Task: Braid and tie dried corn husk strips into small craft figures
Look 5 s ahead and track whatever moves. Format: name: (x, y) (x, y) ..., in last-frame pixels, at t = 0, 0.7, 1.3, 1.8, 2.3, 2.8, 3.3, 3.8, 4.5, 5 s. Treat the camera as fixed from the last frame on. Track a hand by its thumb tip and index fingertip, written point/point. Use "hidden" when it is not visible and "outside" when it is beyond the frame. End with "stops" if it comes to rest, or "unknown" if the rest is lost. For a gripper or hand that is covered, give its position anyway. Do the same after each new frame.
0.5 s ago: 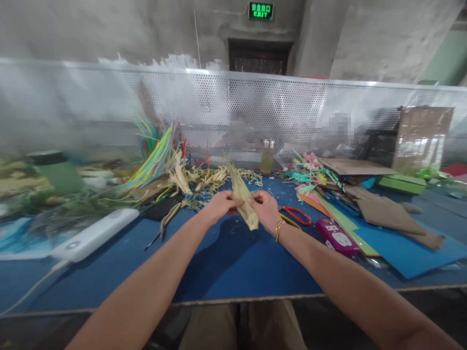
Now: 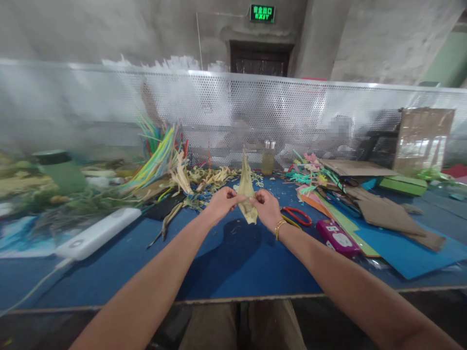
dried corn husk: (247, 192) (252, 188) (246, 182) (228, 203) (225, 209) (225, 212) (235, 208) (220, 197) (210, 188) (209, 190)
red and yellow handled scissors: (291, 216) (291, 216) (291, 216) (291, 216) (291, 216) (291, 216) (291, 216) (291, 216) (282, 213) (272, 220)
left hand: (245, 199)/(238, 200) (252, 207)/(243, 208) (249, 211)/(243, 213) (237, 192)/(233, 192) (216, 183)/(214, 182) (193, 177)/(190, 176) (235, 202)/(236, 197) (241, 203)/(239, 212) (226, 189)/(224, 194) unknown
right hand: (251, 199)/(256, 203) (257, 192)/(259, 197) (245, 204)/(248, 206) (236, 221)/(246, 222) (240, 229)/(251, 227) (247, 231)/(256, 227) (257, 201)/(256, 204) (249, 206)/(249, 210) (289, 219)/(288, 208) (268, 230)/(262, 214)

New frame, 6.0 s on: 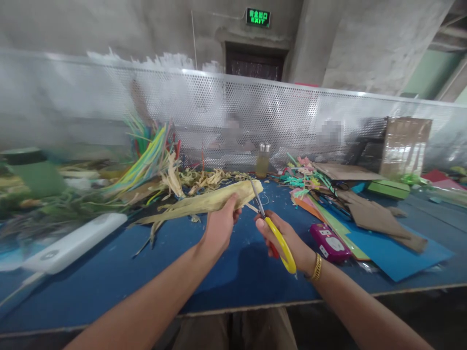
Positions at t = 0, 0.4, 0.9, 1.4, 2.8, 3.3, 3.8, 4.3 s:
dried corn husk: (208, 201) (209, 202) (215, 203) (214, 202) (195, 174) (189, 171) (189, 172) (199, 179)
red and yellow handled scissors: (269, 227) (272, 229) (275, 229) (277, 225) (283, 214) stops
left hand: (238, 194)/(238, 199) (240, 195)/(239, 205) (245, 201)/(243, 212) (246, 202)/(243, 211) (207, 182)/(204, 180) (202, 179)/(200, 178) (202, 181)/(198, 179) (209, 186)/(207, 185)
right hand: (257, 224)/(256, 225) (259, 224)/(262, 230) (263, 224)/(264, 231) (266, 216)/(269, 227) (202, 206)/(220, 192) (206, 187)/(216, 184) (211, 198)/(216, 193) (208, 209)/(207, 207)

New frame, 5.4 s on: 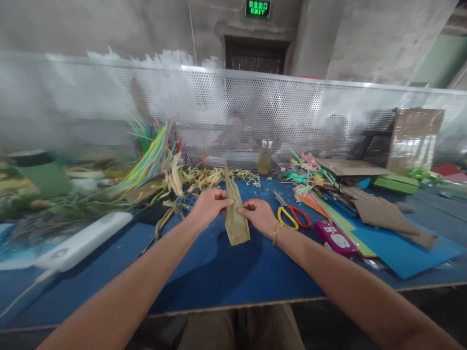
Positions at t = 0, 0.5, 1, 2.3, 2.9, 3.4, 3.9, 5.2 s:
dried corn husk: (235, 212) (236, 211) (234, 217) (232, 224) (232, 225) (231, 226) (230, 229) (240, 207)
left hand: (239, 202)/(230, 202) (233, 201)/(225, 203) (231, 197)/(224, 199) (227, 194)/(223, 195) (226, 192)/(221, 196) (225, 191)/(212, 189) (219, 189)/(205, 187) (247, 215)/(245, 209)
right hand: (238, 210)/(242, 214) (241, 210)/(243, 212) (239, 215)/(243, 217) (237, 221)/(240, 222) (237, 222)/(239, 223) (236, 223)/(238, 224) (235, 226)/(237, 226) (244, 207)/(246, 210)

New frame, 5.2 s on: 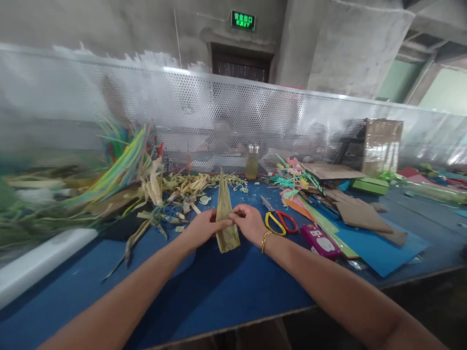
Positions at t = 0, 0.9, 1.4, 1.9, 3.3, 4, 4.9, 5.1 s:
dried corn husk: (225, 216) (219, 204) (226, 199) (228, 205) (222, 224) (220, 213) (222, 207) (221, 208)
left hand: (233, 225)/(231, 218) (221, 216)/(211, 220) (227, 223)/(219, 230) (229, 232)/(220, 239) (223, 212)/(209, 216) (229, 223)/(228, 216) (228, 219)/(226, 217) (228, 219)/(226, 217)

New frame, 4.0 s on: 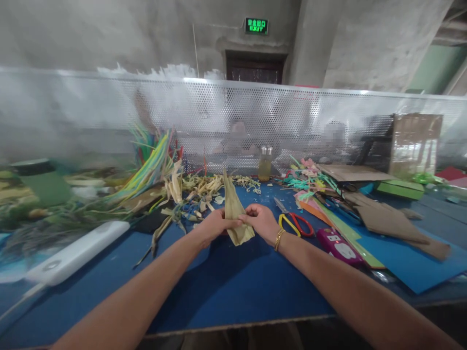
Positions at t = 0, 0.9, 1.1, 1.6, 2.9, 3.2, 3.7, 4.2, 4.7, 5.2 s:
dried corn husk: (234, 212) (236, 207) (236, 207) (236, 206) (217, 187) (203, 189) (229, 198) (238, 201) (237, 202) (237, 205)
bunch of narrow corn husk strips: hidden hidden hidden hidden hidden (270, 198) (256, 210) (251, 209) stops
left hand: (244, 222)/(242, 215) (242, 218)/(240, 216) (242, 218)/(240, 217) (245, 217)/(244, 213) (214, 197)/(214, 203) (207, 196)/(215, 196) (235, 204)/(231, 202) (241, 210)/(235, 210) (242, 214)/(238, 211) (243, 217)/(238, 217)
right hand: (239, 218)/(244, 219) (242, 219)/(243, 221) (242, 220)/(245, 223) (244, 217)/(244, 219) (272, 199)/(274, 195) (269, 191)/(266, 191) (247, 201)/(250, 204) (239, 211)/(244, 215) (242, 214)/(246, 218) (242, 217)/(249, 220)

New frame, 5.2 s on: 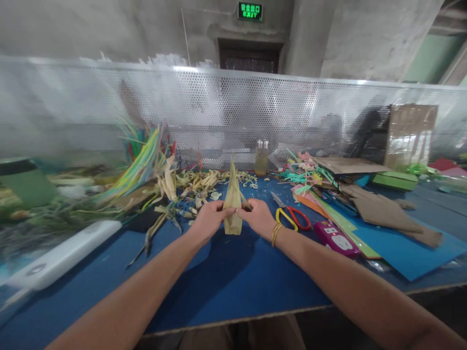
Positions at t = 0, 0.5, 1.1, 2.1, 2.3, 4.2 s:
dried corn husk: (233, 200) (234, 200) (224, 210) (236, 204) (236, 204) (189, 190)
bunch of narrow corn husk strips: (246, 203) (247, 197) (257, 202) (252, 202) (251, 201) (264, 192)
left hand: (239, 212)/(234, 212) (239, 207)/(238, 209) (225, 195)/(224, 203) (238, 207)/(232, 210) (237, 206)/(234, 210) (201, 185)/(205, 181)
right hand: (238, 212)/(245, 215) (241, 207)/(243, 210) (253, 195)/(254, 197) (237, 208)/(242, 210) (239, 207)/(243, 208) (255, 190)/(261, 191)

